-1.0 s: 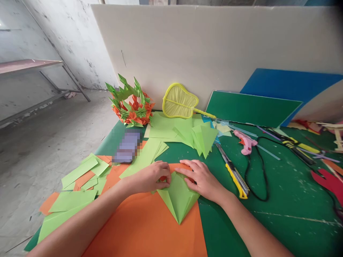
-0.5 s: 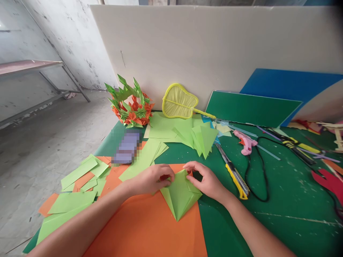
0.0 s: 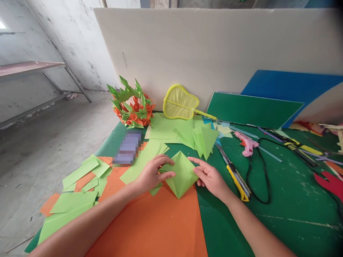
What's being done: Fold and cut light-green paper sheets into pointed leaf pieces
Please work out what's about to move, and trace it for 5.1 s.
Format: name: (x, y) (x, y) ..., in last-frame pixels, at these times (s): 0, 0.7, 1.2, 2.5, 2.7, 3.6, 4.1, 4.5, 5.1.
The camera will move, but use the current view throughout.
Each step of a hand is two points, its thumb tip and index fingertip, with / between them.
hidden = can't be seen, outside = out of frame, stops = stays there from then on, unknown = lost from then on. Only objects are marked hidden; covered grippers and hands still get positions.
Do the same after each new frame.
left hand: (175, 172)/(173, 166) (176, 172)/(172, 171) (169, 165)/(167, 161) (175, 190)/(175, 177) (176, 192)/(176, 177) (171, 175)/(174, 176) (169, 174)/(172, 174) (162, 175)/(161, 182) (172, 190)/(174, 197)
right hand: (193, 168)/(188, 159) (195, 166)/(190, 162) (195, 169)/(189, 162) (184, 190)/(191, 193) (178, 198)/(186, 200) (184, 183)/(176, 175) stops

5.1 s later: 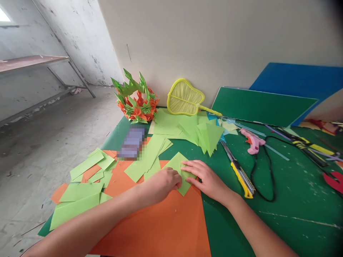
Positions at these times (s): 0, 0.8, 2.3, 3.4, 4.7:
small folded light-green paper leaf: (179, 170) (180, 173) (183, 164) (181, 164) (189, 163)
left hand: (176, 185)/(177, 191) (168, 171)/(169, 175) (171, 166)/(171, 163) (162, 166)/(167, 170) (176, 163)/(175, 159)
right hand: (187, 178)/(180, 169) (186, 189)/(180, 169) (196, 168)/(193, 163) (193, 168)/(191, 162) (199, 165)/(199, 157)

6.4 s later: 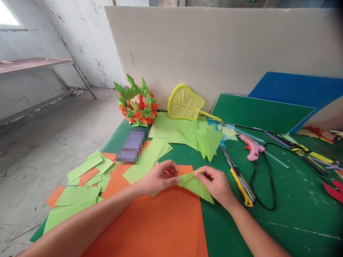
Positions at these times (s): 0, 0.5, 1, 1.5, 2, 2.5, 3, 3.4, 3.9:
small folded light-green paper leaf: (196, 185) (182, 174) (182, 171) (182, 172) (182, 174) stops
left hand: (181, 180)/(177, 176) (169, 171)/(172, 174) (172, 175)/(176, 181) (165, 177)/(176, 185) (170, 173)/(174, 174) (175, 173)/(177, 168) (174, 169)/(175, 174) (175, 172)/(177, 176) (176, 169)/(176, 173)
right hand: (195, 174)/(196, 178) (192, 176)/(189, 177) (189, 180)/(181, 181) (193, 180)/(185, 187) (194, 175)/(186, 167) (191, 176)/(187, 162) (191, 174)/(187, 172) (191, 176)/(187, 180) (189, 174)/(189, 177)

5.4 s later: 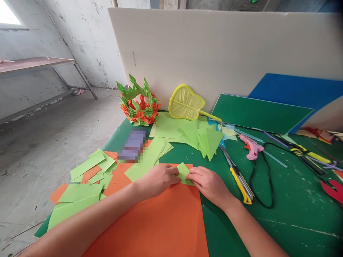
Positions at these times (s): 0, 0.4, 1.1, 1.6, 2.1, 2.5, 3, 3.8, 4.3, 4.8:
small folded light-green paper leaf: (183, 173) (183, 174) (185, 174) (180, 171) (185, 171) (198, 163) stops
left hand: (175, 180)/(179, 184) (175, 181)/(182, 184) (170, 182)/(180, 184) (168, 186)/(179, 183) (180, 180)/(179, 171) (184, 191)/(180, 165) (183, 189)/(179, 169) (184, 190)/(183, 165) (184, 190)/(184, 165) (182, 187)/(183, 169)
right hand: (192, 176)/(186, 178) (192, 177)/(186, 178) (198, 176)/(190, 179) (187, 182)/(178, 177) (190, 179)/(184, 172) (198, 170)/(196, 162) (199, 169)/(197, 160) (199, 175)/(195, 177) (199, 175)/(193, 176) (199, 177)/(195, 181)

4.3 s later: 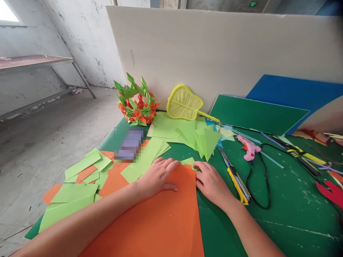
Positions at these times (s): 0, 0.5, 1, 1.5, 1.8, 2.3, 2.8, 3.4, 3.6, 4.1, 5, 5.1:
small folded light-green paper leaf: (189, 162) (192, 162) (194, 169) (198, 177) stops
large folded light-green paper triangle: (212, 141) (212, 141) (212, 141) (212, 141) (212, 139) (206, 131) (177, 146) (184, 140) (185, 142) (192, 137) (174, 153) (171, 149)
left hand: (181, 191)/(180, 165) (179, 188)/(179, 169) (180, 188)/(183, 173) (173, 177)/(180, 174) (181, 184)/(186, 174) (180, 186)/(187, 171) (180, 186)/(183, 174) (177, 186)/(185, 172) (177, 185)/(186, 171) (186, 202)/(196, 179) (173, 160)/(166, 142) (171, 158)/(168, 145)
right hand: (196, 175)/(190, 176) (196, 177)/(191, 182) (194, 176)/(183, 168) (203, 163)/(198, 159) (200, 163)/(202, 151) (206, 163)/(215, 145) (194, 168)/(190, 153) (198, 168)/(197, 150) (198, 168)/(197, 150) (203, 165)/(205, 148) (191, 184)/(187, 162) (195, 177)/(194, 156)

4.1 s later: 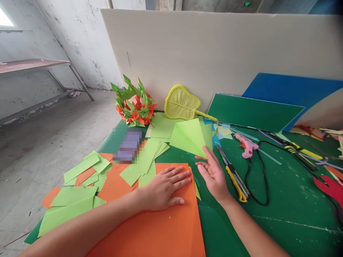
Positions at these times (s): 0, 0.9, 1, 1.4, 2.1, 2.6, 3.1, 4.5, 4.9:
small folded light-green paper leaf: (197, 191) (197, 191) (197, 191) (197, 191) (194, 172) (192, 162) (187, 157) (186, 150) (186, 149)
large folded light-green paper triangle: (189, 137) (172, 154) (169, 149) (168, 153) (169, 152) (167, 153) (176, 178) (172, 187) (172, 187)
stack of large light-green sheets: (161, 126) (161, 126) (161, 126) (161, 126) (161, 126) (161, 126) (161, 126) (170, 125) (170, 124)
left hand: (185, 201)/(194, 179) (171, 160)/(164, 143) (169, 158)/(166, 146) (173, 163)/(171, 154) (173, 164)/(170, 154) (173, 164)/(170, 154) (171, 183)/(175, 183) (171, 141)/(172, 140) (171, 137)/(176, 137)
right hand: (201, 165)/(202, 148) (189, 184)/(185, 162) (193, 177)/(192, 155) (193, 174)/(191, 153) (186, 181)/(186, 156) (196, 169)/(193, 161) (196, 167)/(191, 157) (192, 160)/(187, 159) (190, 160)/(187, 158)

